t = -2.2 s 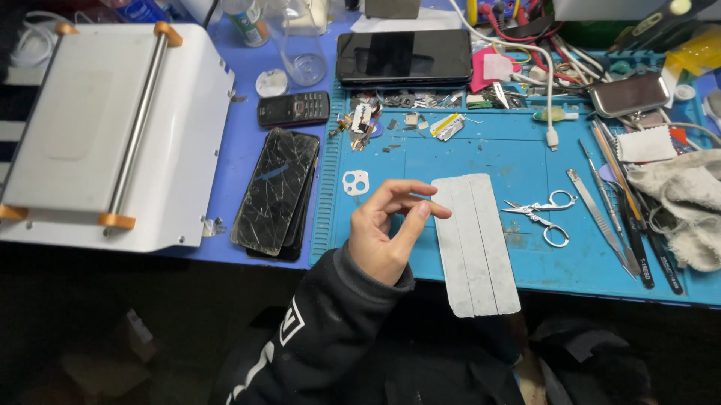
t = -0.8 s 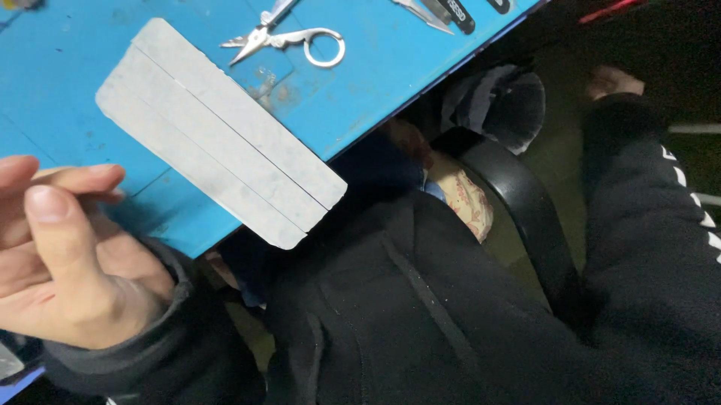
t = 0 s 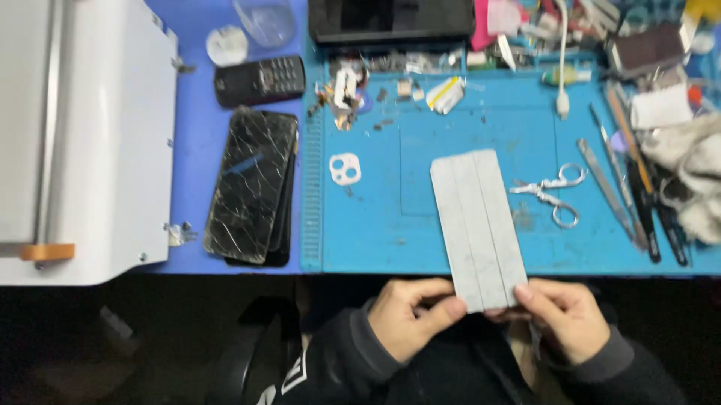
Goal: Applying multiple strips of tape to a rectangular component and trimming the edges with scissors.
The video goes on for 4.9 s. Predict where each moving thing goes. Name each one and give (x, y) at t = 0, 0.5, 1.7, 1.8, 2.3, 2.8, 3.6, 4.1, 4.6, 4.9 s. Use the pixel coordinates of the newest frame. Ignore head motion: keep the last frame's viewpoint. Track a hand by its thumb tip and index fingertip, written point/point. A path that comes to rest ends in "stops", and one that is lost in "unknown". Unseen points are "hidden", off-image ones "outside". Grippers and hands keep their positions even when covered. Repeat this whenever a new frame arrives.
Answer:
gray tape-covered rectangular panel: (479, 231) (508, 289) (493, 210) (484, 215) (487, 189) (438, 213) (482, 219) (480, 218) (479, 217) (488, 216)
dirty white rag: (689, 174) (689, 174) (689, 174) (689, 174) (689, 174) (689, 174) (689, 174) outside outside outside
left hand: (462, 307)/(466, 294) (431, 333)/(440, 333) (405, 162)/(410, 172) (399, 160)/(402, 180) (389, 164)/(425, 135) (430, 186)/(439, 169) (470, 208)/(470, 183) (468, 207)/(468, 183) (471, 209)/(472, 187) (473, 207)/(469, 179)
right hand: (527, 296)/(502, 297) (560, 302)/(531, 253) (544, 236)/(561, 198) (546, 241)/(559, 215) (536, 239)/(552, 232) (592, 242)/(576, 239) (686, 188)/(710, 165) (718, 179)/outside (708, 197)/(704, 154) outside

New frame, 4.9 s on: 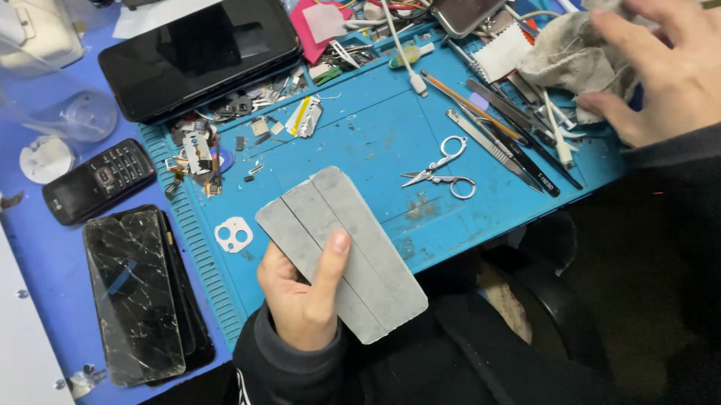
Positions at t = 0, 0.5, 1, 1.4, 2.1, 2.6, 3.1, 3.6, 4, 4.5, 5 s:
dirty white rag: (577, 56) (619, 36) (644, 23) (512, 65) stops
black curved tweezers: (524, 130) (524, 130) (524, 130) (524, 130) hidden hidden hidden hidden hidden (520, 135) (495, 116)

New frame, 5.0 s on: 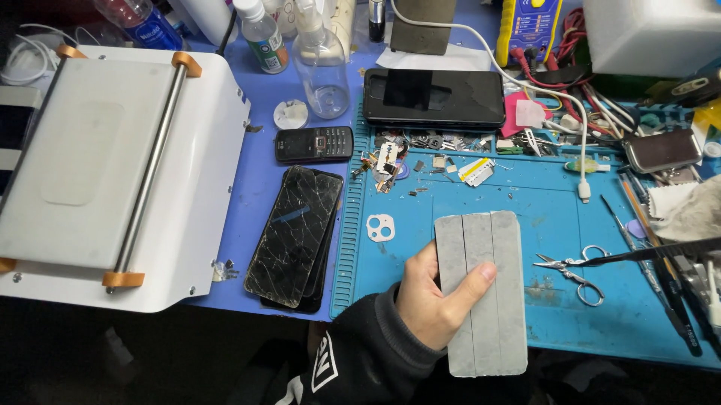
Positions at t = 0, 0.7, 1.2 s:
black curved tweezers: (653, 253) (593, 216) (572, 276)
left hand: (488, 268)/(494, 250) (497, 269)/(503, 236) (478, 258)/(483, 234)
right hand: (684, 238)/(662, 235) (578, 251)/(570, 259) (577, 258)/(574, 235)

